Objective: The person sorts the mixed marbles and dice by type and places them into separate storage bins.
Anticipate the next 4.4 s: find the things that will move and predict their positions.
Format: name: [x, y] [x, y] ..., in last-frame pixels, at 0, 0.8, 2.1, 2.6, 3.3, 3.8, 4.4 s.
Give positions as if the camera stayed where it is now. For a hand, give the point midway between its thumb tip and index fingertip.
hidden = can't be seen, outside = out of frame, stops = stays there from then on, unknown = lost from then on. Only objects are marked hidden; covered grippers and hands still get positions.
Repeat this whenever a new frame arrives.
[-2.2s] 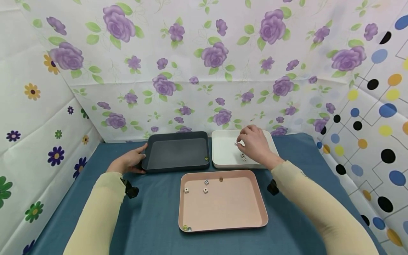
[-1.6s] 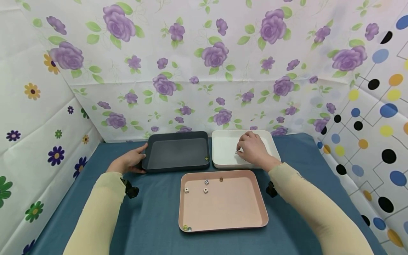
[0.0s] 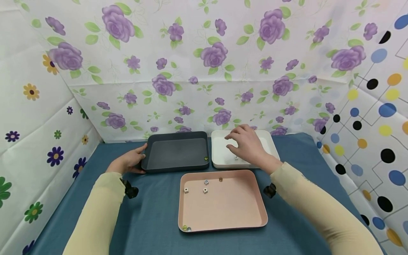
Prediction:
right hand: [224, 142] [213, 151] [203, 171] [203, 180] [203, 188] stops

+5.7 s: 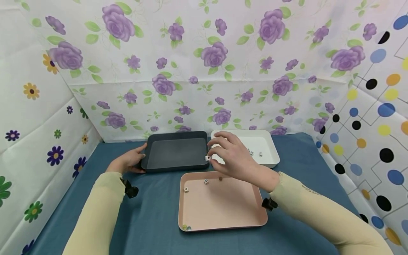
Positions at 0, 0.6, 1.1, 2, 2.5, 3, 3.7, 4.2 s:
white die: [208, 158] [215, 150] [227, 143] [236, 135] [237, 134] [238, 136] [236, 142] [236, 147]
right hand: [208, 156] [215, 149] [227, 142] [236, 136] [236, 135] [236, 137] [235, 142] [234, 146]

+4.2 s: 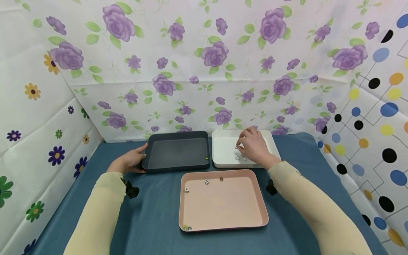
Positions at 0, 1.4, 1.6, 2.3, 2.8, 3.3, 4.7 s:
right hand: [235, 146] [237, 142] [238, 139] [234, 138] [230, 139] [223, 144] [195, 190]

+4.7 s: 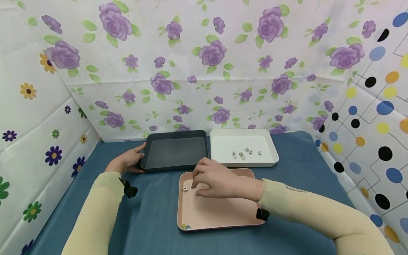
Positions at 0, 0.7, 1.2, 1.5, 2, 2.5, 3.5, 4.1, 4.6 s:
blue glass marble: [188, 227] [188, 227] [188, 227] hidden hidden hidden [195, 205] [200, 180] [204, 159]
right hand: [193, 190] [187, 212] [186, 220] [186, 222] [187, 222] [190, 223] [196, 201] [199, 179] [203, 159]

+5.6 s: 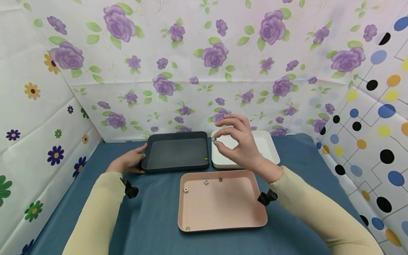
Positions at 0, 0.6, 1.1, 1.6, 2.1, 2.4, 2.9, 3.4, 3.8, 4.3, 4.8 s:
blue glass marble: [214, 140] [211, 133] [210, 134] [210, 144] [207, 153] [206, 155] hidden hidden hidden hidden hidden
right hand: [213, 139] [210, 133] [210, 135] [209, 143] [206, 152] [204, 154] [206, 151] [208, 149] [208, 149] [205, 155] [198, 167]

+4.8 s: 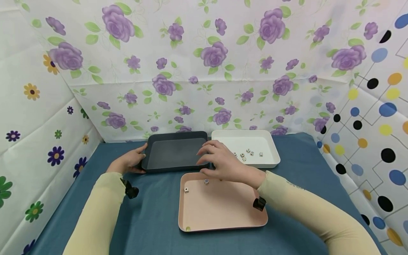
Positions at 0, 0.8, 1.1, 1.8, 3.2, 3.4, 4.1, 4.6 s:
right hand: [198, 167] [191, 183] [190, 188] [189, 205] [186, 222] stops

